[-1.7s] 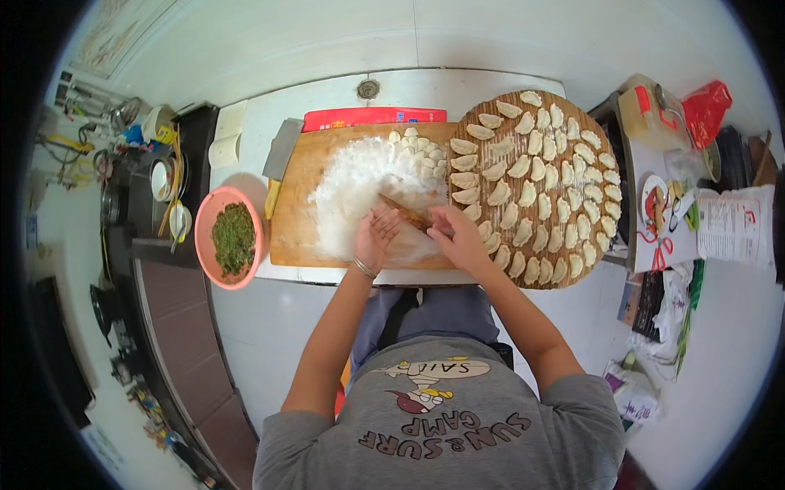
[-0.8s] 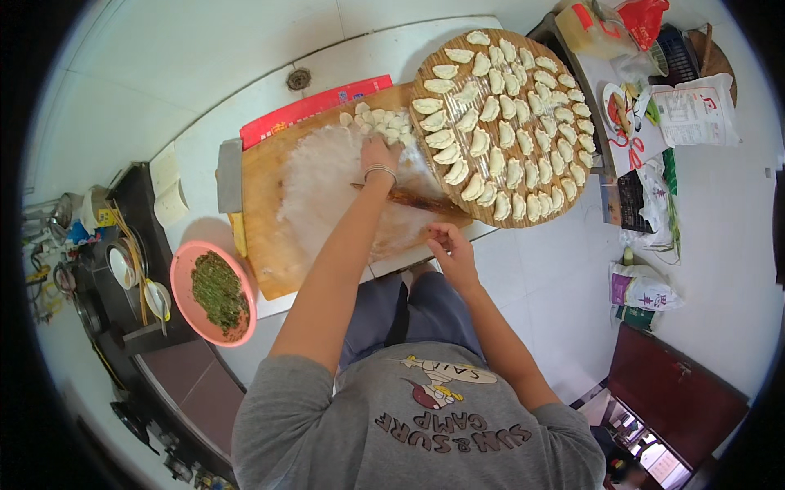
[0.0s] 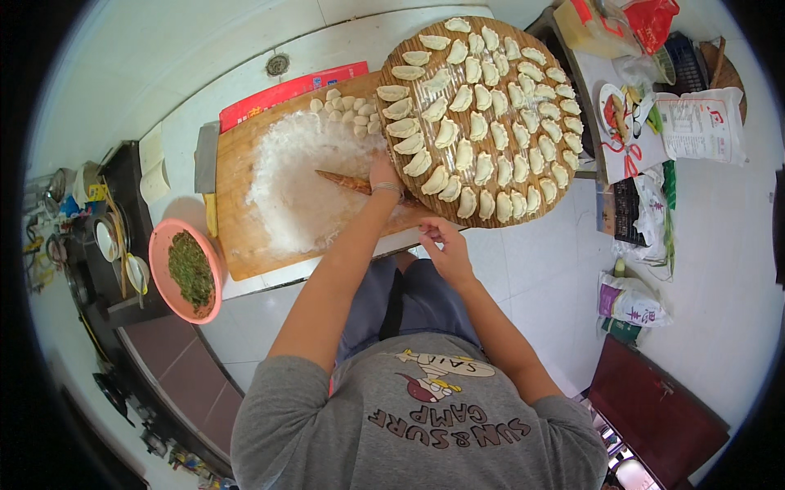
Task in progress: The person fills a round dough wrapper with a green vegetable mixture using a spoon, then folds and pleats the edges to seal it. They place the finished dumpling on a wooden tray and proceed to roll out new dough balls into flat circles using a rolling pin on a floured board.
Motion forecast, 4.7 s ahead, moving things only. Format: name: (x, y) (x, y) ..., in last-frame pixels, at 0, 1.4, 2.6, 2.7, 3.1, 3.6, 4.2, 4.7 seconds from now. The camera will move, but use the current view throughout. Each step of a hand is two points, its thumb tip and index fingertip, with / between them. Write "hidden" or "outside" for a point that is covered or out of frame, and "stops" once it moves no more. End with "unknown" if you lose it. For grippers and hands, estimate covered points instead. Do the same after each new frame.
round dough wrapper (dumpling): hidden (330, 246) (338, 242) (339, 240) (332, 245) (300, 268) (221, 313) (201, 333)
metal spoon: hidden hidden hidden hidden hidden hidden (193, 295) (220, 271)
left hand: (401, 159)/(394, 151) (322, 245)/(325, 230) (326, 255)/(310, 230) (328, 259)/(311, 233) (313, 258)/(304, 239) (263, 272)/(293, 243) (198, 321)/(208, 299) (185, 341)/(191, 323)
right hand: (422, 238)/(423, 222) (345, 225)/(339, 218) (347, 222)/(343, 221) (348, 217)/(344, 218) (341, 225)/(333, 222) (300, 257)/(290, 254) (211, 280)/(211, 271) (230, 258)/(228, 256)

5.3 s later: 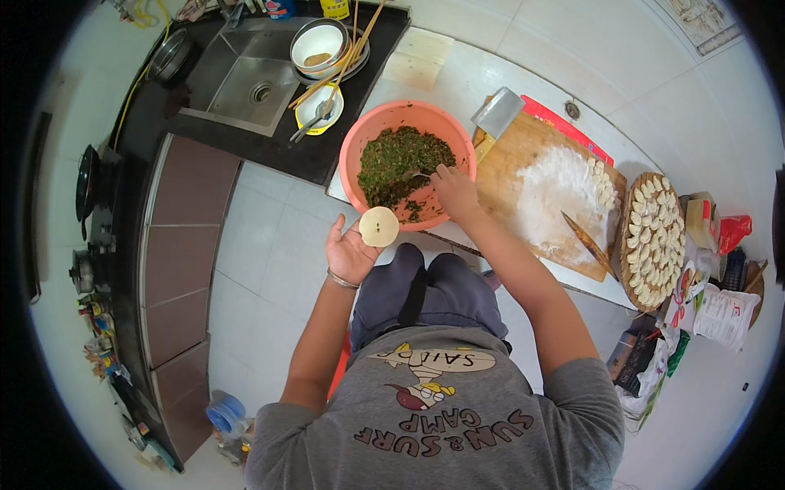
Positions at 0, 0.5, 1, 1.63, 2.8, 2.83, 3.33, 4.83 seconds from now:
round dough wrapper (dumpling): (378, 227) (378, 224) (377, 211) (387, 201) (415, 199) (417, 198) (425, 193) (424, 188)
metal spoon: (422, 176) (420, 193) (434, 195) (447, 186) (448, 189) (449, 190) stops
left hand: (337, 216)/(375, 209) (337, 212)/(377, 205) (339, 199)/(375, 193) (350, 187)/(383, 179) (375, 170)/(415, 171) (377, 169)/(417, 171) (393, 164)/(430, 168) (393, 161)/(432, 167)
right hand: (442, 188)/(438, 182) (430, 197)/(429, 196) (448, 200)/(444, 198) (462, 195)/(462, 197) (468, 199)/(467, 193) (468, 200)/(467, 195) (474, 213)/(471, 205) (476, 207)/(473, 201)

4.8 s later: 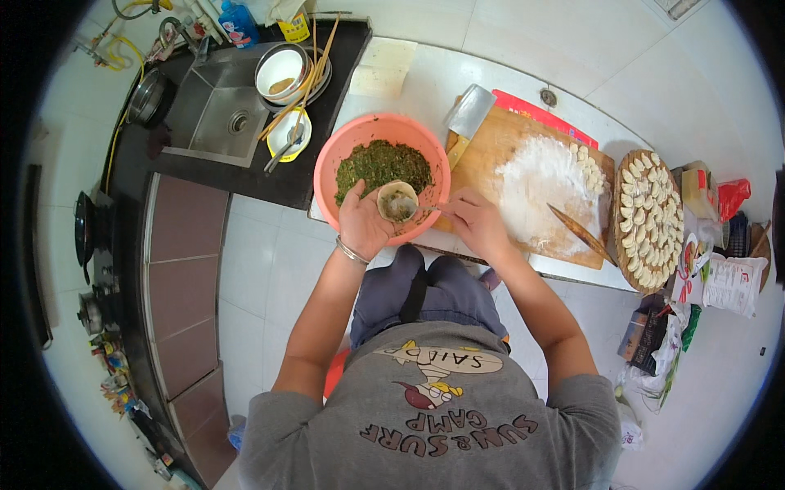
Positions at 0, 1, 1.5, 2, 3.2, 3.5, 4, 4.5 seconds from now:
round dough wrapper (dumpling): (396, 202) (405, 203) (521, 223) (575, 241) (562, 248) (570, 240) stops
left hand: (361, 180)/(402, 180) (375, 185)/(408, 181) (506, 202)/(524, 203) (573, 228)/(578, 226) (570, 229)/(575, 232) (562, 220)/(573, 226) (558, 210)/(574, 220) (556, 211)/(572, 219)
right hand: (450, 215)/(446, 210) (436, 213)/(435, 208) (539, 249)/(541, 240) (584, 264)/(587, 258) (577, 249)/(580, 246) (587, 240)/(590, 232) (583, 248)/(589, 241) (587, 246)/(592, 243)

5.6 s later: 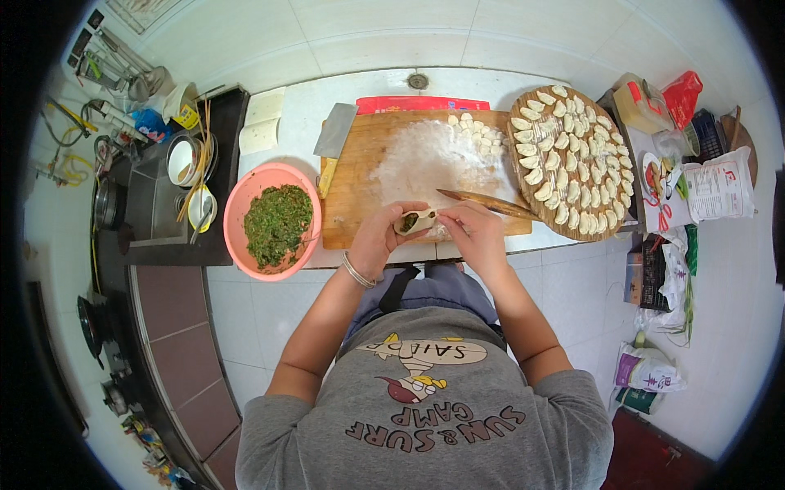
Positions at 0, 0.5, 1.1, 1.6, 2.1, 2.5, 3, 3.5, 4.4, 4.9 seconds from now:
round dough wrapper (dumpling): (415, 222) (417, 225) (417, 226) (418, 227) (420, 231) (423, 232) (420, 227) (432, 214) (434, 223) (433, 224)
left hand: (395, 205)/(423, 206) (401, 207)/(428, 209) (402, 208)/(429, 209) (403, 207)/(429, 209) (408, 215)/(433, 214) (412, 216)/(436, 215) (412, 209)/(437, 209) (403, 196)/(440, 192) (419, 210)/(447, 205) (423, 212)/(448, 207)

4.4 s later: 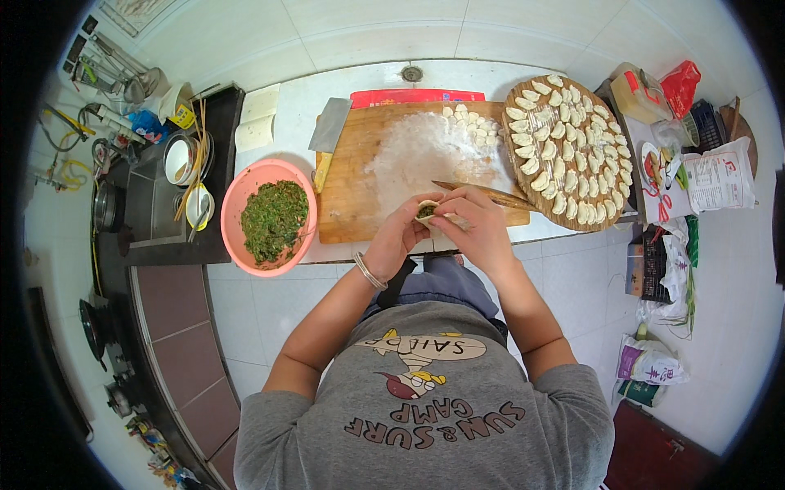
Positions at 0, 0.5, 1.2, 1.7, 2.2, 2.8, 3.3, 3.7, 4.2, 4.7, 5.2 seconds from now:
round dough wrapper (dumpling): (427, 213) (426, 215) (430, 218) (434, 224) (439, 226) (455, 228) (473, 230) (488, 229) (482, 210) (475, 192) (468, 190)
left hand: (412, 201)/(440, 195) (415, 203)/(442, 197) (415, 202)/(442, 196) (416, 202)/(445, 202) (420, 195)/(449, 196) (433, 195)/(468, 202) (452, 195)/(487, 212) (462, 191)/(499, 209) (450, 175)/(492, 187) (433, 167)/(483, 172) (429, 169)/(473, 167)
right hand: (438, 218)/(442, 211) (436, 222)/(439, 214) (440, 219)/(440, 211) (442, 214)/(442, 208) (447, 213)/(448, 205) (461, 214)/(459, 204) (480, 218)/(480, 207) (499, 216)/(498, 200) (505, 204)/(508, 202) (489, 223)/(493, 216) (492, 213)/(495, 203)

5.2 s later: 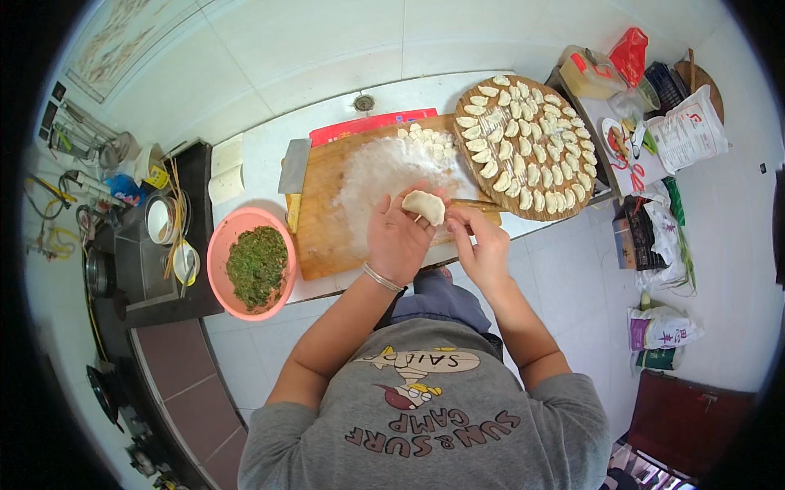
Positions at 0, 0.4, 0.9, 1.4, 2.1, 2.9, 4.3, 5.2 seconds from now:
round dough wrapper (dumpling): (424, 206) (427, 212) (426, 213) (426, 215) (425, 217) (427, 225) (429, 234) (476, 208)
left hand: (383, 193)/(425, 183) (386, 197)/(428, 187) (386, 198)/(428, 188) (393, 200)/(429, 190) (400, 199)/(433, 193) (410, 205)/(437, 199) (416, 201)/(450, 219) (467, 178)/(489, 191)
right hand: (452, 222)/(452, 212) (449, 226)/(449, 219) (454, 226)/(451, 218) (453, 220)/(451, 211) (453, 218)/(444, 208) (452, 223)/(447, 218) (455, 226)/(447, 220) (476, 207)/(483, 196)

